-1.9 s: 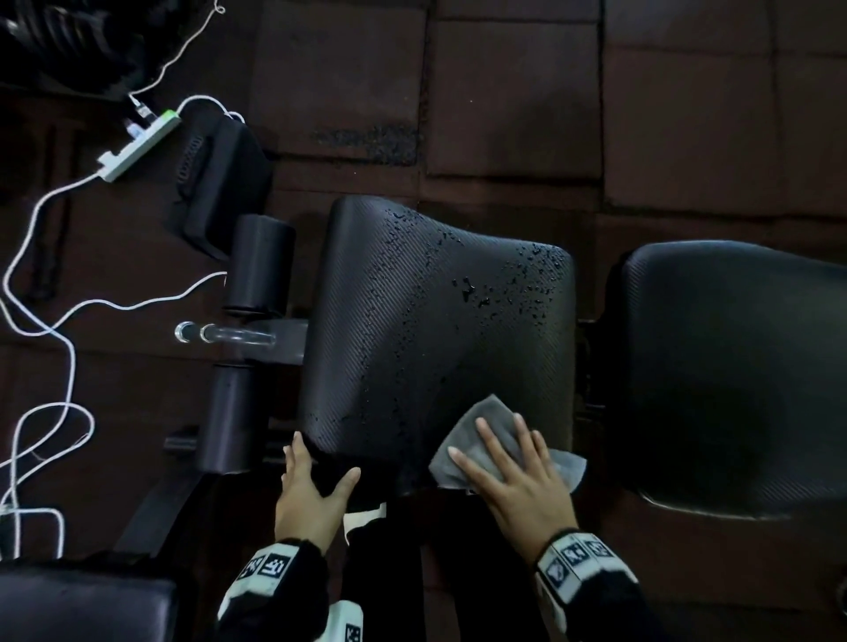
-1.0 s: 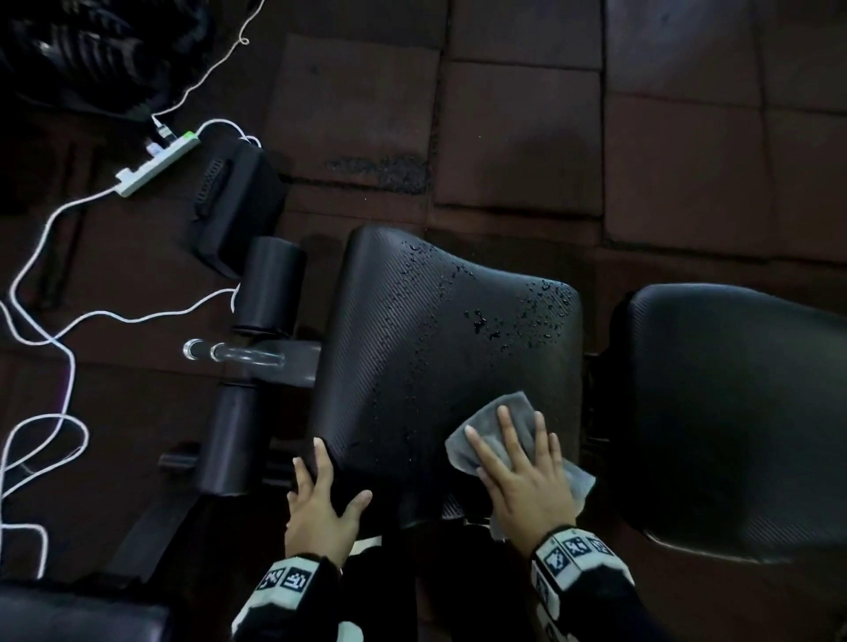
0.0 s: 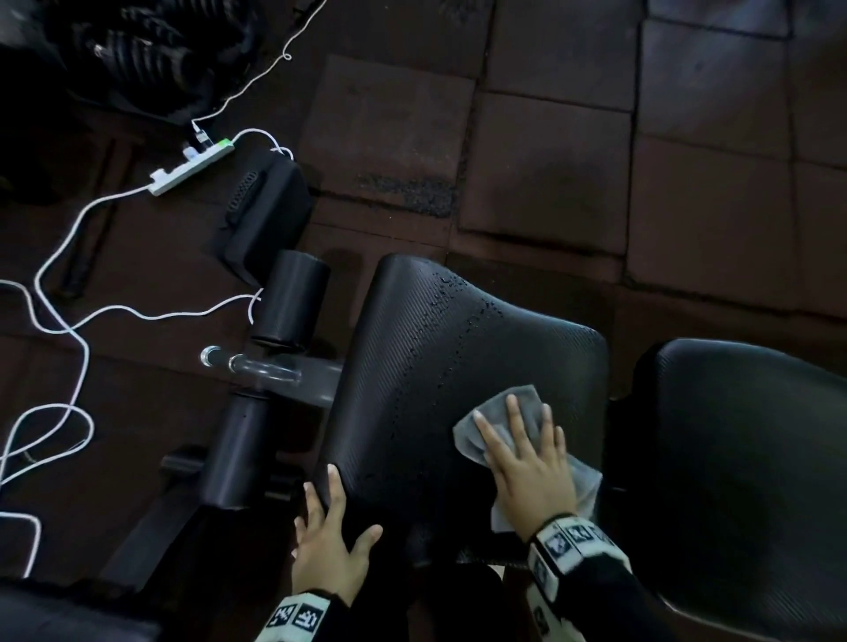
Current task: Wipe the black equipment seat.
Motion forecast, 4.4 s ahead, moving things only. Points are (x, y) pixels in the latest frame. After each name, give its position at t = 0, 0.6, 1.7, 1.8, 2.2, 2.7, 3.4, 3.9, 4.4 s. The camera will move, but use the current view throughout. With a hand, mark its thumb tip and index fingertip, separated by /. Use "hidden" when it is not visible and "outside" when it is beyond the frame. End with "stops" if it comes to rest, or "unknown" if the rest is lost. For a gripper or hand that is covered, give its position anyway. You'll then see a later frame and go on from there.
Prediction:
grey cleaning cloth: (516, 443) (573, 405) (555, 341) (520, 316) (434, 371) (456, 313) (467, 326) (453, 422) (388, 462)
left hand: (378, 521)/(323, 468) (378, 521)/(324, 467) (378, 521)/(325, 467) (379, 521)/(326, 468) (378, 522)/(325, 470) (378, 523)/(327, 469) (378, 521)/(324, 469) (333, 548)/(302, 505) (328, 550)/(298, 509)
right hand: (490, 448)/(479, 416) (566, 409)/(554, 368) (543, 331)/(549, 301) (506, 310)/(506, 280) (428, 397)/(389, 365) (446, 311)/(436, 277) (461, 325)/(444, 290) (443, 438)/(420, 405) (384, 504)/(346, 463)

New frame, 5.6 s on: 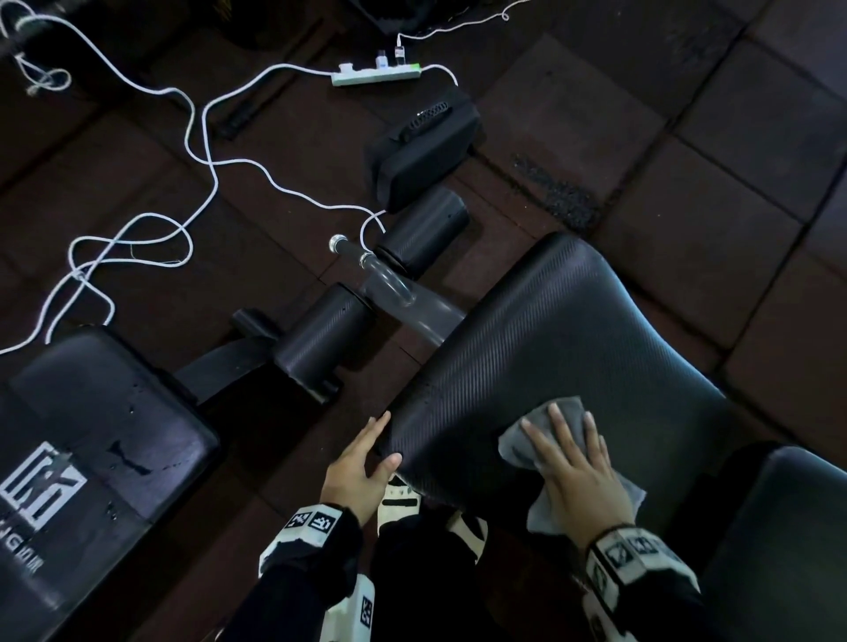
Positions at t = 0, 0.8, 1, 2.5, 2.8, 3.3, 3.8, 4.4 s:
grey cleaning cloth: (559, 457) (525, 464) (477, 444) (521, 286) (497, 319) (542, 256) (567, 252) (627, 314)
left hand: (397, 456)/(389, 409) (396, 464)/(375, 424) (396, 465)/(370, 422) (397, 439)/(360, 418) (392, 435)/(354, 415) (393, 441)/(358, 417) (397, 445)/(365, 419) (399, 440)/(367, 409)
right hand: (542, 478)/(528, 419) (504, 490)/(493, 440) (443, 473)/(438, 424) (491, 287)/(486, 282) (461, 341)/(468, 343) (523, 237)/(523, 239) (546, 230)/(546, 228) (621, 276)/(610, 280)

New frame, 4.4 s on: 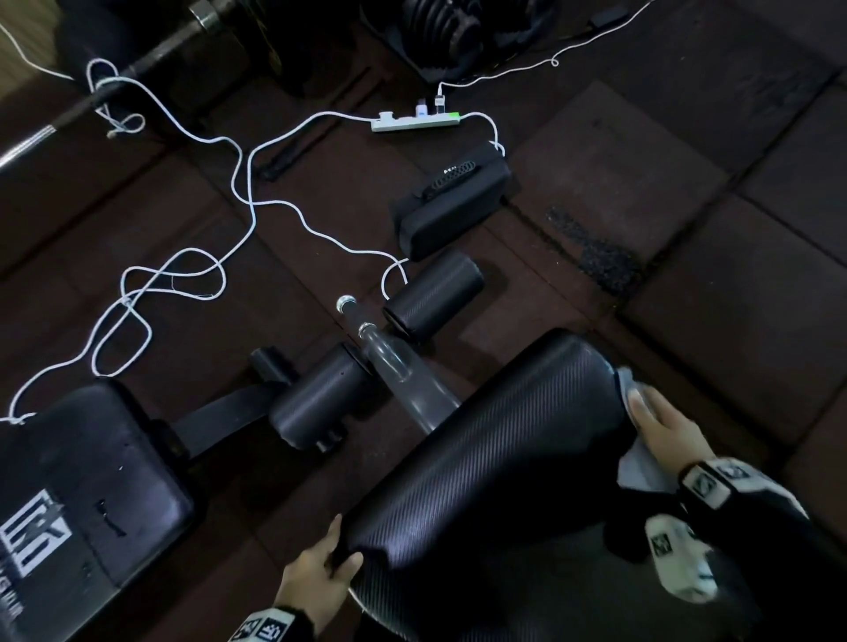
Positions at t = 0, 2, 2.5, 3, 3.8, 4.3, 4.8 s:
grey cleaning cloth: (635, 437) hidden outside outside outside outside outside
left hand: (360, 548)/(337, 502) (360, 552)/(361, 487) (360, 558)/(384, 493) (363, 557)/(390, 502) (360, 545)/(387, 511) (360, 542)/(390, 487) (364, 549)/(388, 486)

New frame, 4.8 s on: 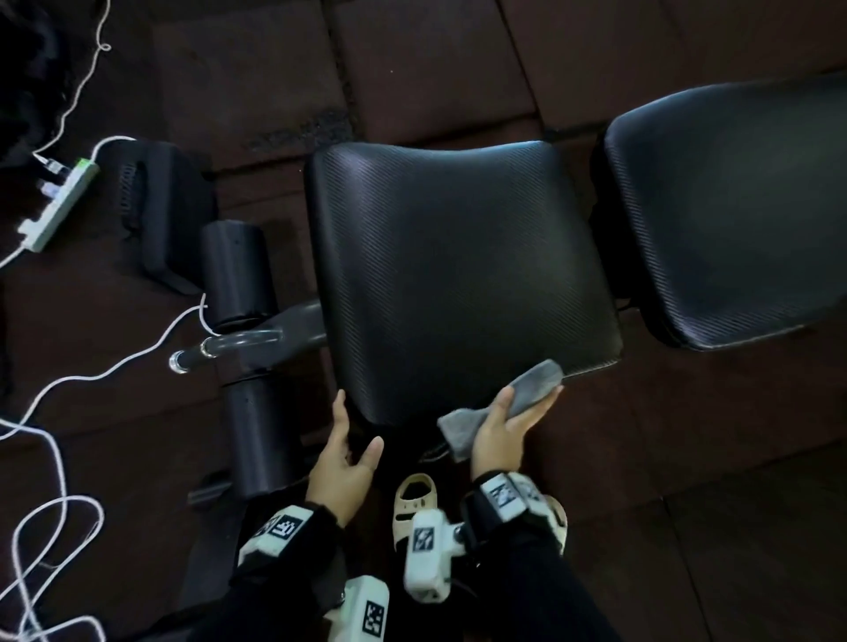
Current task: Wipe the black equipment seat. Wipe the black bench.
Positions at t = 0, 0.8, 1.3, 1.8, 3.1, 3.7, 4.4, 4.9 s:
grey cleaning cloth: (496, 408) (469, 471) hidden hidden hidden hidden hidden hidden
left hand: (380, 438)/(339, 386) (369, 444)/(336, 411) unknown
right hand: (512, 387)/(560, 384) (460, 448)/(502, 407) unknown

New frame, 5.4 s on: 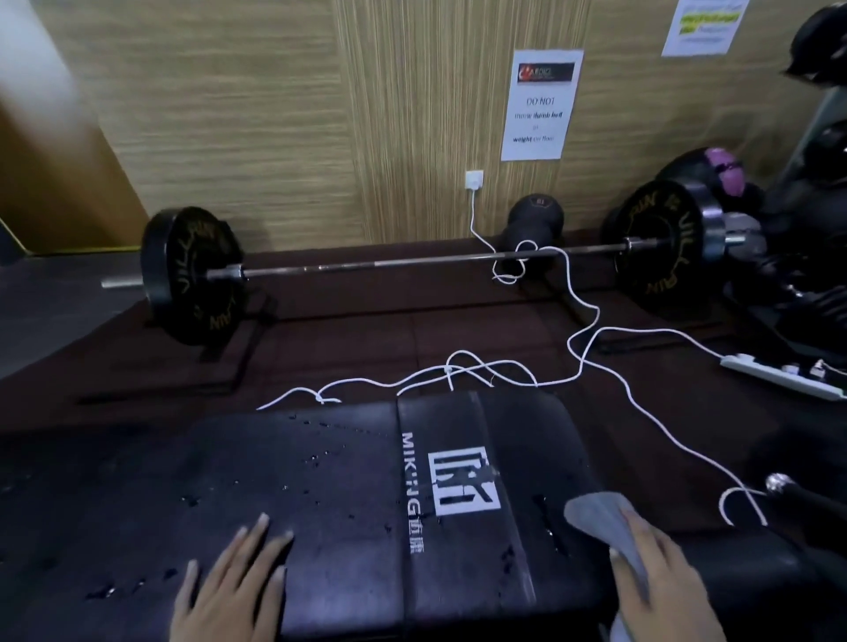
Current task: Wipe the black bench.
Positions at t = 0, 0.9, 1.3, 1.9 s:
grey cleaning cloth: hidden (553, 528) (537, 605) (481, 577)

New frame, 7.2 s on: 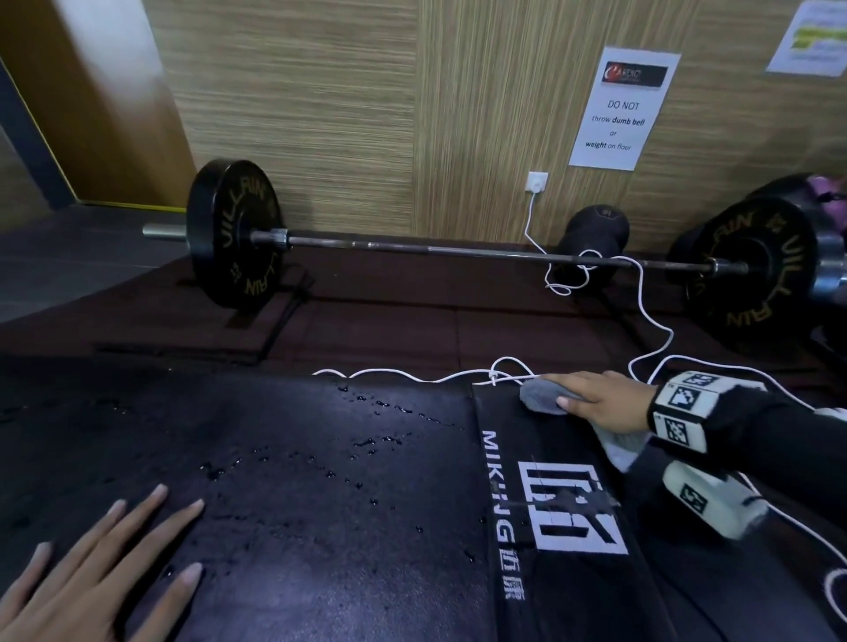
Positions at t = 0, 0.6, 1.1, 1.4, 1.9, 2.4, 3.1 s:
grey cleaning cloth: (572, 408) (420, 394) (463, 493) (465, 403) (438, 498) (441, 403) (503, 551)
left hand: (183, 590)/(191, 536) (182, 568)/(203, 514) (176, 571)/(196, 517) (178, 571)/(198, 518) (173, 574)/(193, 514) (175, 572)/(195, 513) (178, 587)/(189, 517)
right hand: (555, 396)/(538, 371) (402, 394)/(387, 370) (461, 509)/(425, 494) (450, 406)/(425, 375) (446, 532)/(392, 510) (426, 407)/(398, 386) (505, 591)/(455, 517)

